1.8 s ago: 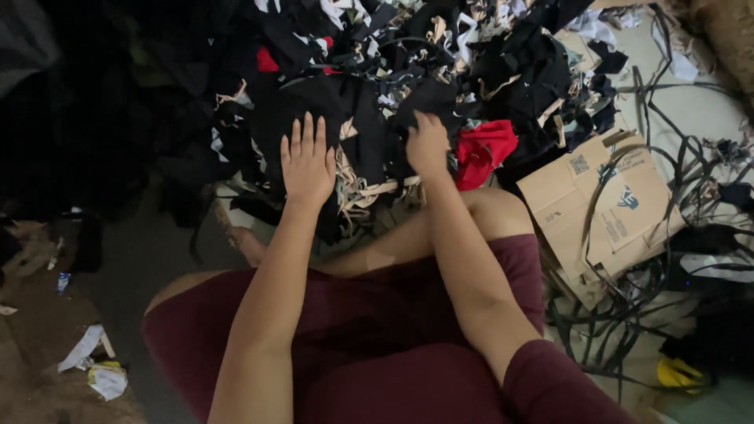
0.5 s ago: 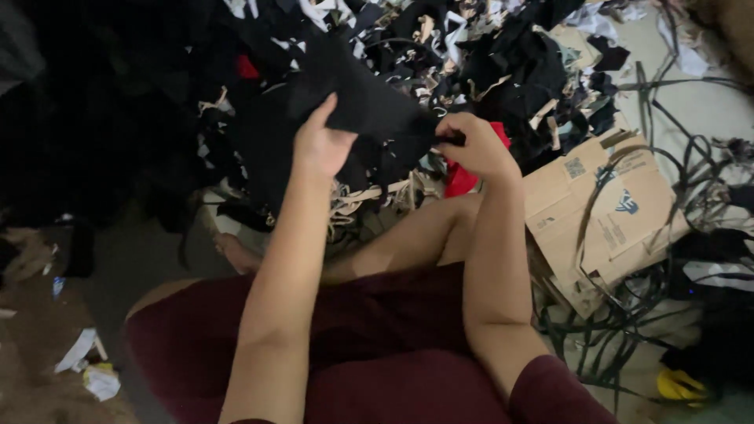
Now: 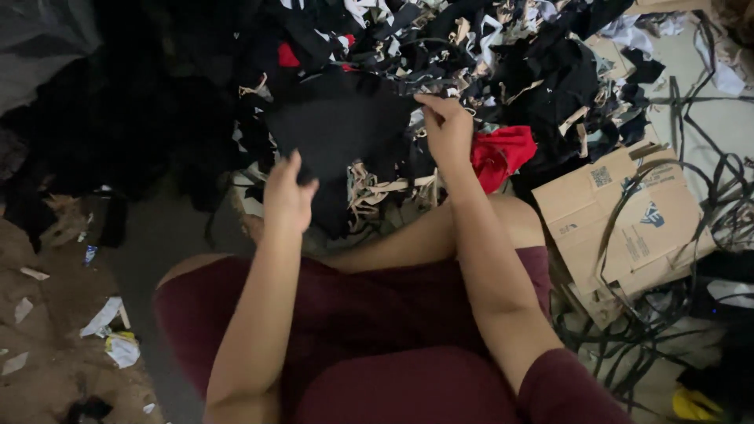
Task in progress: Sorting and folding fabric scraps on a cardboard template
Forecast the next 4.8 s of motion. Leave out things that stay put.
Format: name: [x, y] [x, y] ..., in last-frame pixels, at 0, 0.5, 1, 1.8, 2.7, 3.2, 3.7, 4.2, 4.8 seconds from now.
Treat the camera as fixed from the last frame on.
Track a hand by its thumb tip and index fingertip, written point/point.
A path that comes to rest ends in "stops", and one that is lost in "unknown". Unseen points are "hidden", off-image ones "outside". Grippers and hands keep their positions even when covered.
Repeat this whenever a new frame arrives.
black fabric scrap: [348, 127] [357, 145] [360, 138] [359, 138] [385, 139] [385, 139] [385, 139] hidden hidden
black fabric scrap: hidden hidden hidden hidden [456, 135] [451, 134] [485, 103] [362, 167] [351, 160]
left hand: [290, 145]/[297, 138] [383, 212]/[354, 191] [396, 210]/[366, 184] [409, 228]/[411, 201] [349, 154]/[334, 124] [371, 146]/[349, 114] [376, 139]/[359, 111] [331, 145]/[371, 144] [325, 172]/[313, 151]
right hand: [430, 108]/[416, 96] [381, 79]/[373, 70] [377, 74]/[366, 71] [372, 77]/[364, 67] [365, 120]/[361, 90] [447, 139]/[468, 138] [514, 107]/[523, 99] [381, 197]/[369, 192] [364, 163]/[373, 145]

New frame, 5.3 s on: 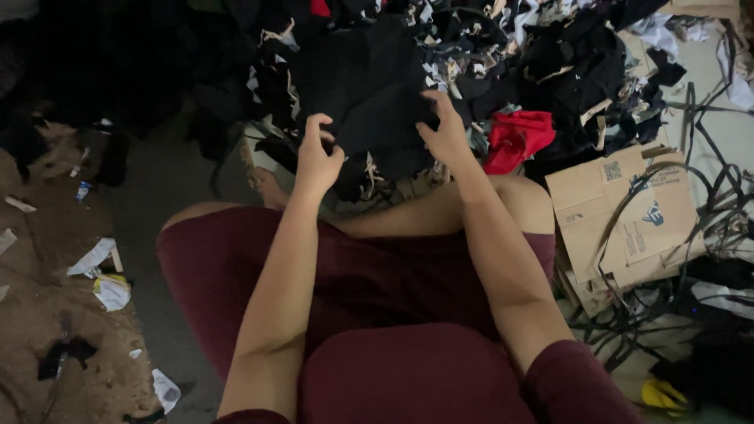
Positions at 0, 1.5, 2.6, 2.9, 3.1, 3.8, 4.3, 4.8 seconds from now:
black fabric scrap: [377, 120] [375, 122] [376, 103] [376, 103] [376, 103] [376, 103] [376, 103] hidden
printed cardboard template: [621, 216] [621, 216] [621, 216] [621, 216] [621, 216] [609, 219] [618, 192] [406, 60]
left hand: [337, 146]/[329, 122] [355, 130]/[357, 104] [367, 116]/[361, 84] [370, 113]/[363, 81] [379, 114]/[367, 80] [556, 193]/[558, 159] [584, 168]/[583, 154] [343, 113]/[324, 92]
right hand: [420, 120]/[424, 93] [390, 112]/[393, 87] [372, 115]/[379, 80] [374, 112]/[381, 79] [380, 111]/[390, 80] [547, 233]/[597, 214] [583, 219]/[630, 208] [470, 115]/[505, 77]

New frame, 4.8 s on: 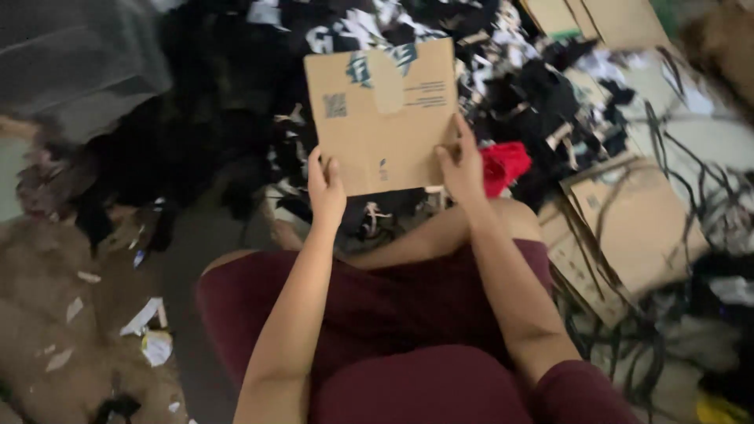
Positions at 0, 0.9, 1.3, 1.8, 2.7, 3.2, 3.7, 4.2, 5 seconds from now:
printed cardboard template: [384, 118] [357, 164] [348, 157] stops
left hand: [337, 159]/[323, 148] [358, 170]/[343, 146] [349, 164]/[335, 143] [347, 164]/[336, 146] [346, 160]/[332, 139] [345, 160]/[328, 139] [344, 158]/[328, 136] [345, 161]/[334, 136] [346, 162]/[335, 136]
right hand: [441, 149]/[461, 116] [358, 167]/[355, 143] [350, 165]/[347, 140] [347, 164]/[347, 140] [346, 158]/[346, 134] [344, 156]/[343, 133] [345, 156]/[345, 131] [345, 158]/[344, 133] [350, 161]/[351, 135]

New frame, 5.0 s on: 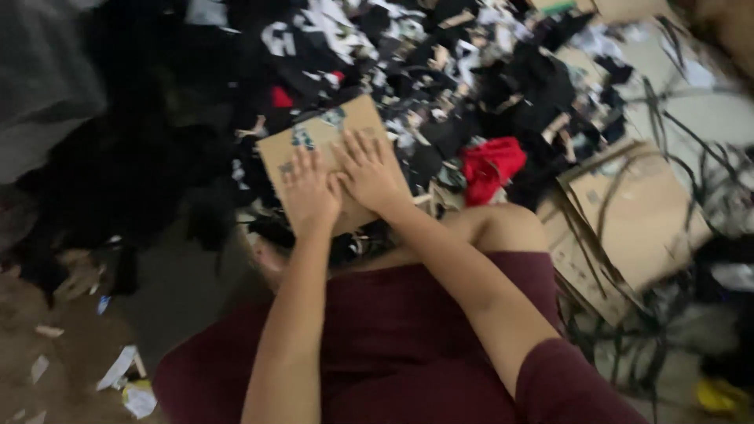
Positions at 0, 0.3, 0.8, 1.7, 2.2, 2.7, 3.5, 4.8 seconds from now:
large red fabric scrap: [491, 166] [491, 166] [482, 173] [512, 154] [502, 165] [321, 152] [339, 165] [340, 178]
left hand: [333, 178]/[317, 149] [332, 175]/[317, 147] [446, 171]/[440, 139] [503, 133]/[494, 130] [477, 137]/[468, 138] [306, 173]/[301, 164] [343, 194]/[327, 175] [306, 201]/[296, 183]
right hand: [337, 176]/[335, 146] [341, 184]/[340, 152] [475, 135]/[473, 130] [522, 142]/[528, 136] [525, 126]/[528, 127] [367, 142]/[373, 145] [358, 203]/[365, 187] [323, 218]/[319, 187]

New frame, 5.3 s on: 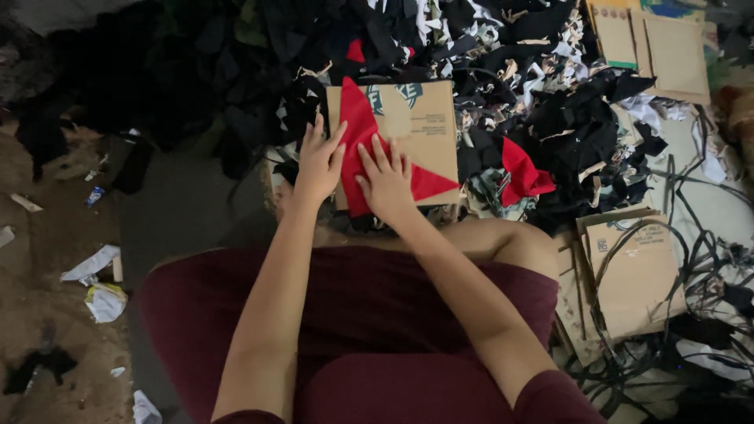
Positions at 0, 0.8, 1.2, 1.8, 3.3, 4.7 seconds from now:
small red fabric scrap: [523, 173] [523, 173] [523, 173] [523, 173] [523, 173] [503, 164]
left hand: [342, 144]/[345, 121] [344, 132]/[329, 107] [347, 141]/[329, 138] [347, 143]/[339, 125] [382, 158]/[371, 125] [511, 174]/[516, 143]
right hand: [356, 178]/[358, 145] [349, 185]/[359, 146] [398, 158]/[415, 129] [377, 189]/[379, 165] [386, 168]/[401, 137] [513, 167]/[521, 164]

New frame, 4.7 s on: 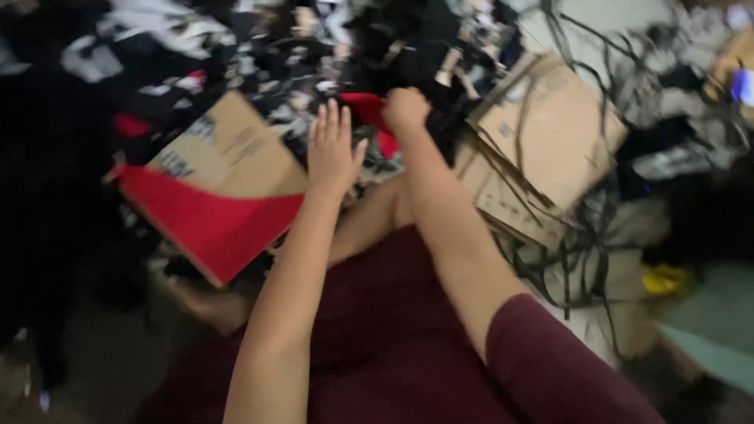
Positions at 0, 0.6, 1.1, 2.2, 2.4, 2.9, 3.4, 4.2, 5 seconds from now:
small red fabric scrap: [372, 115] [388, 108] [305, 158] [234, 188] [230, 184] [254, 175] [261, 178] [271, 192] [278, 190]
left hand: [364, 140]/[345, 108] [369, 104]/[374, 105] [268, 153]/[271, 161] [197, 206]/[179, 203] [183, 203]/[179, 198] [241, 217]/[220, 195] [242, 230]/[236, 213] [236, 241]/[226, 226] [257, 211]/[222, 188]
right hand: [386, 110]/[391, 101] [383, 90]/[388, 89] [318, 137]/[323, 127] [253, 150]/[236, 152] [244, 146]/[229, 134] [243, 133]/[228, 113] [253, 137]/[232, 116] [266, 145]/[245, 130] [229, 190]/[220, 146]

